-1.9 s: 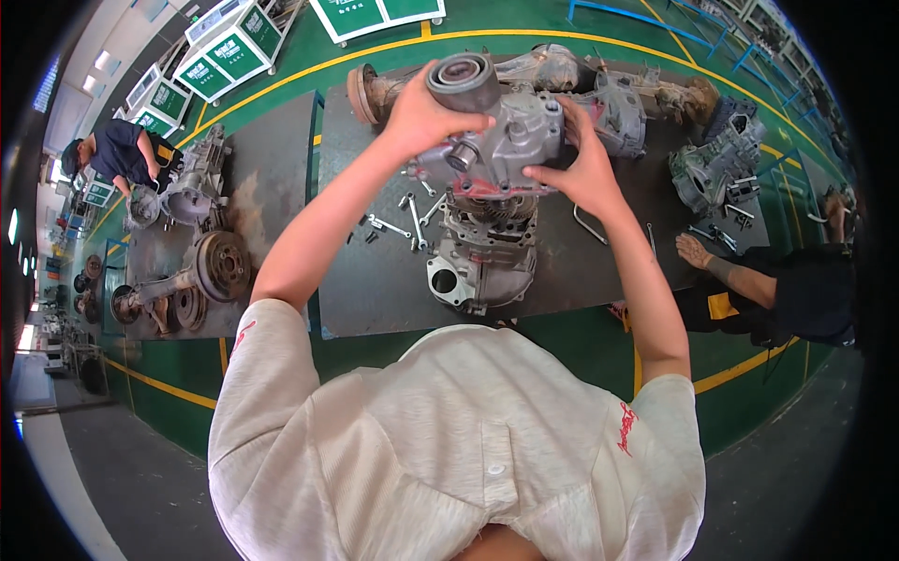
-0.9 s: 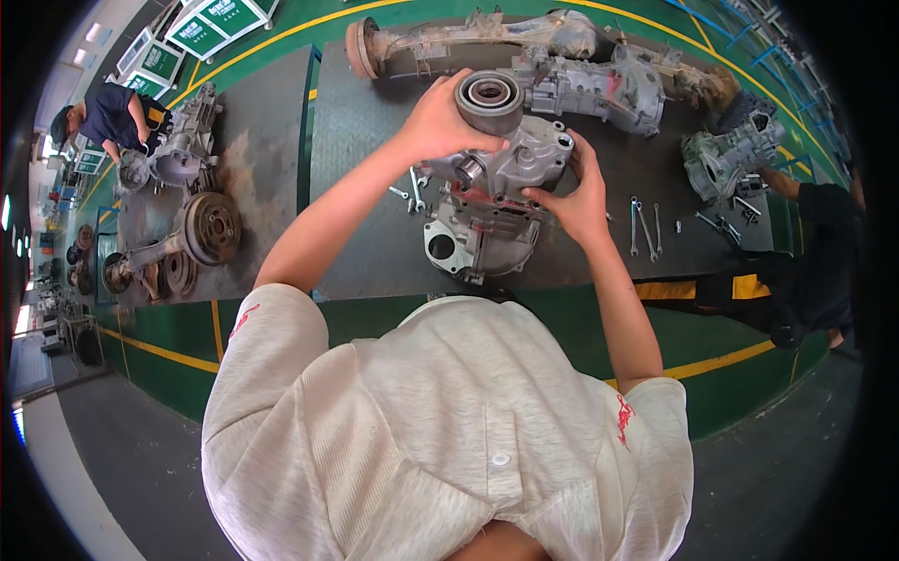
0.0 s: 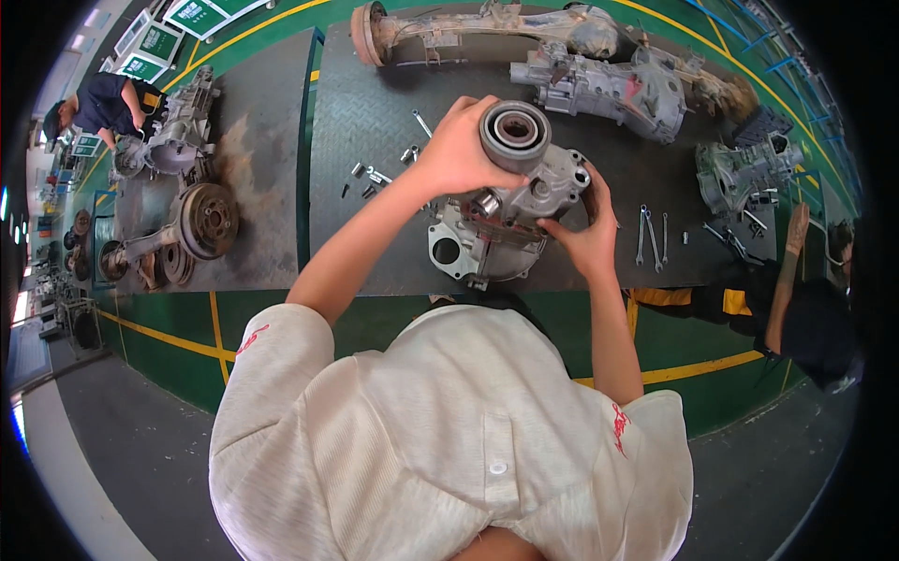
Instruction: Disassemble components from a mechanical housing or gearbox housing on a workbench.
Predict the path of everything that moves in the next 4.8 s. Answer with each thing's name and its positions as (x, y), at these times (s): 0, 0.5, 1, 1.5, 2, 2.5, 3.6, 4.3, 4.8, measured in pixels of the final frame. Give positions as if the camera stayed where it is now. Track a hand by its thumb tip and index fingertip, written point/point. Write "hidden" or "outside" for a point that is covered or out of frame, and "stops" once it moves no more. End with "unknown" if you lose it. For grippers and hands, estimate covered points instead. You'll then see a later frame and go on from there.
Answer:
silver gearbox extension housing: (525, 171) (538, 180) (530, 183) (518, 176) (509, 177) (506, 179) (378, 163) (398, 198) (415, 180)
small steel gear on short shaft: hidden hidden hidden hidden hidden hidden (520, 198) (539, 167) (530, 161)
left hand: (520, 182)/(511, 117) (524, 188)/(522, 126) (517, 182)/(515, 128) (506, 199)/(503, 134) (489, 176)/(477, 126) (492, 172)/(482, 119) (307, 183)/(298, 144) (340, 212)/(330, 173) (341, 192)/(344, 156)
right hand: (539, 223)/(584, 168) (535, 241)/(593, 166) (531, 244)/(575, 174) (524, 232)/(568, 168) (549, 209)/(551, 146) (549, 208)/(551, 148) (516, 219)/(528, 177) (525, 181)/(531, 155) (517, 185)/(522, 161)

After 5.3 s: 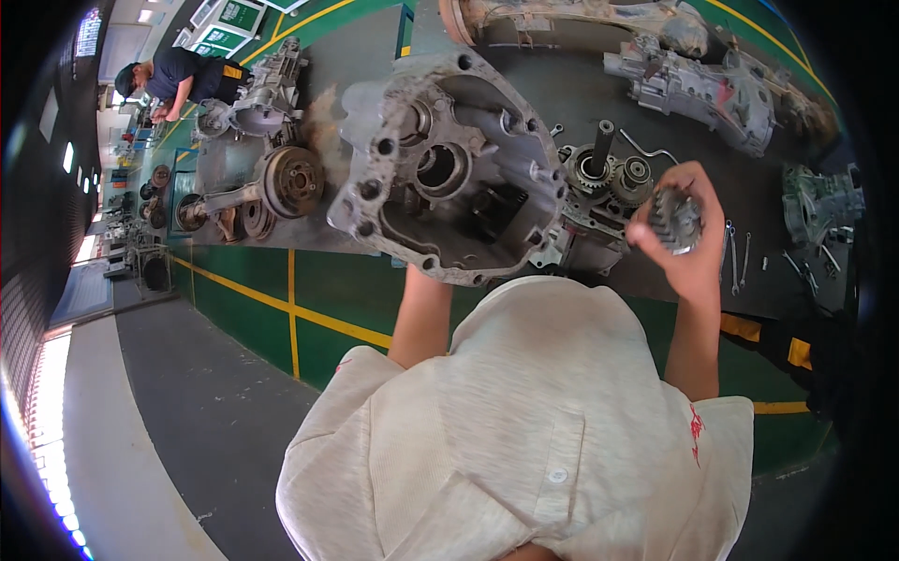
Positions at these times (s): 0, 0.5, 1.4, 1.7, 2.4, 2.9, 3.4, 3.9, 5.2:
silver gearbox extension housing: (449, 168) (470, 205) (459, 226) (500, 218) (490, 227) (449, 230) (470, 227) (496, 223) (409, 280)
small steel gear on short shaft: (676, 220) (640, 290) (514, 363) (503, 356) (471, 274) (443, 321) (428, 299) (690, 357) (340, 236)
left hand: (389, 195)/(439, 148) (435, 218)/(492, 178) (411, 211)/(474, 184) (405, 210)/(458, 174) (404, 194)/(465, 163) (418, 222)/(489, 212) (437, 215)/(508, 211) (420, 194)/(482, 178) (388, 295)/(385, 210)
right hand: (624, 224)/(655, 195) (596, 321)/(621, 268) (469, 379)/(528, 319) (484, 371)/(507, 319) (470, 298)/(466, 248) (438, 349)/(449, 309) (424, 325)/(447, 277) (717, 399)/(713, 330) (308, 324)/(321, 160)

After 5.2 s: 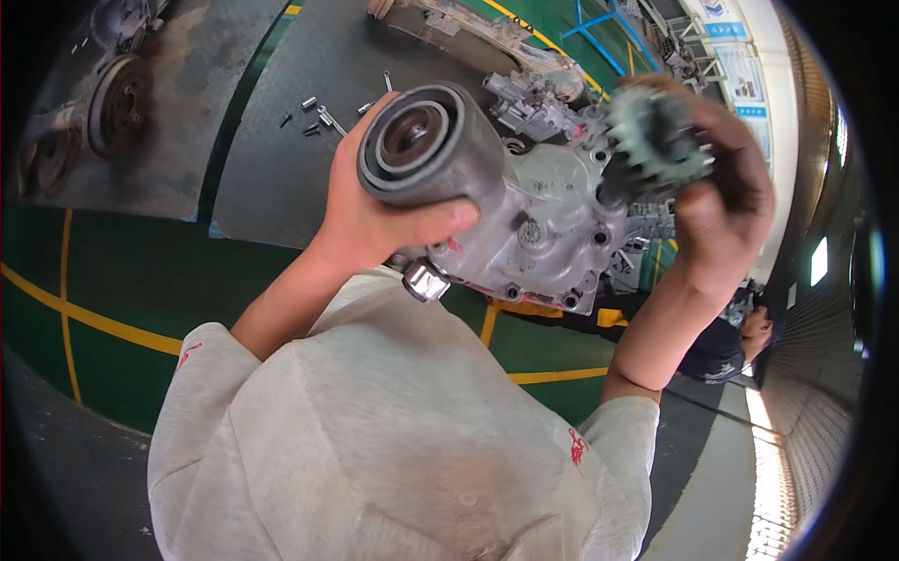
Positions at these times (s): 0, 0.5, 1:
silver gearbox extension housing: (499, 203) (436, 114) (440, 72)
small steel gear on short shaft: (653, 140) (598, 264) (559, 263)
left hand: (465, 218)/(451, 118) (354, 68)/(350, 44) (415, 24)/(378, 6)
right hand: (704, 207)/(692, 103) (620, 273)/(606, 253) (570, 254)/(562, 249)

